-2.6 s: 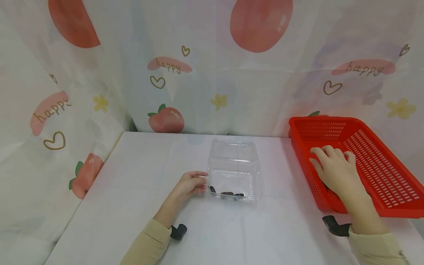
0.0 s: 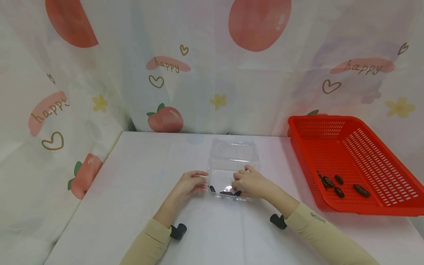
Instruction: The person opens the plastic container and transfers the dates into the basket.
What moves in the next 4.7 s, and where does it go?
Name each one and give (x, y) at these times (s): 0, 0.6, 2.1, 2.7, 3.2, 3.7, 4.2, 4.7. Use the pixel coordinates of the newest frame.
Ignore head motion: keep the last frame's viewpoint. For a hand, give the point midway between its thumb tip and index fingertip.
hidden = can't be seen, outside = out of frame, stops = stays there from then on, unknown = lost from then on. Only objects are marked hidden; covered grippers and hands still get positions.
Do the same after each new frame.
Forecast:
dark brown date: (237, 194) (235, 185) (313, 163) (335, 167) (337, 173) (341, 186) stops
right hand: (246, 194) (245, 185) (321, 168) (343, 171) (346, 175) unknown

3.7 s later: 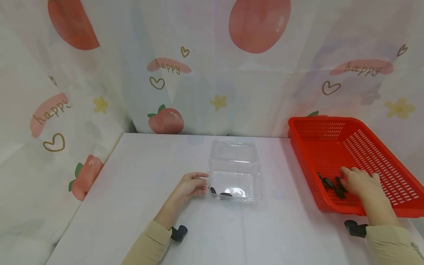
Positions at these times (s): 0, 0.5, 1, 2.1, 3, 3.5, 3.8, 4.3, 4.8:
reddish-brown date: (226, 194) (226, 194) (226, 194) (226, 194) (228, 191) (228, 190) (228, 185) (236, 175) (264, 167)

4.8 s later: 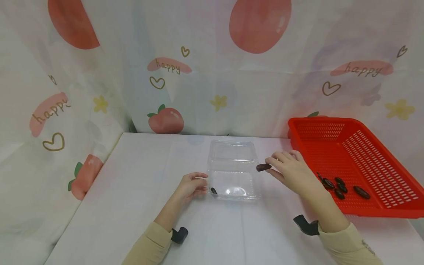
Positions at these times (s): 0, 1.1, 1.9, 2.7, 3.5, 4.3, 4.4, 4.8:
reddish-brown date: (264, 167) (343, 172) (355, 175) (357, 182) (349, 186) stops
right hand: (273, 167) (353, 176) (367, 178) (365, 181) (361, 166) (284, 171) (272, 173) (241, 178)

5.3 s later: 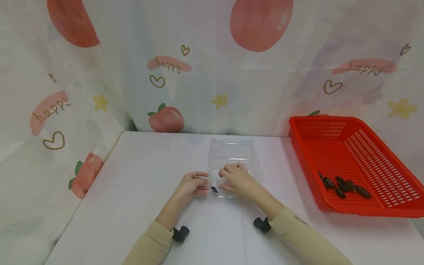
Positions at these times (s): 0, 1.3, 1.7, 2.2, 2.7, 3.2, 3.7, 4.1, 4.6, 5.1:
dark brown date: (215, 189) (215, 186) (216, 185) (217, 181) (218, 178) (225, 171) (250, 161) (285, 157) (320, 157) (324, 156)
right hand: (227, 182) (225, 184) (225, 187) (229, 181) (228, 177) (236, 171) (263, 163) (297, 161) (329, 162) (333, 161)

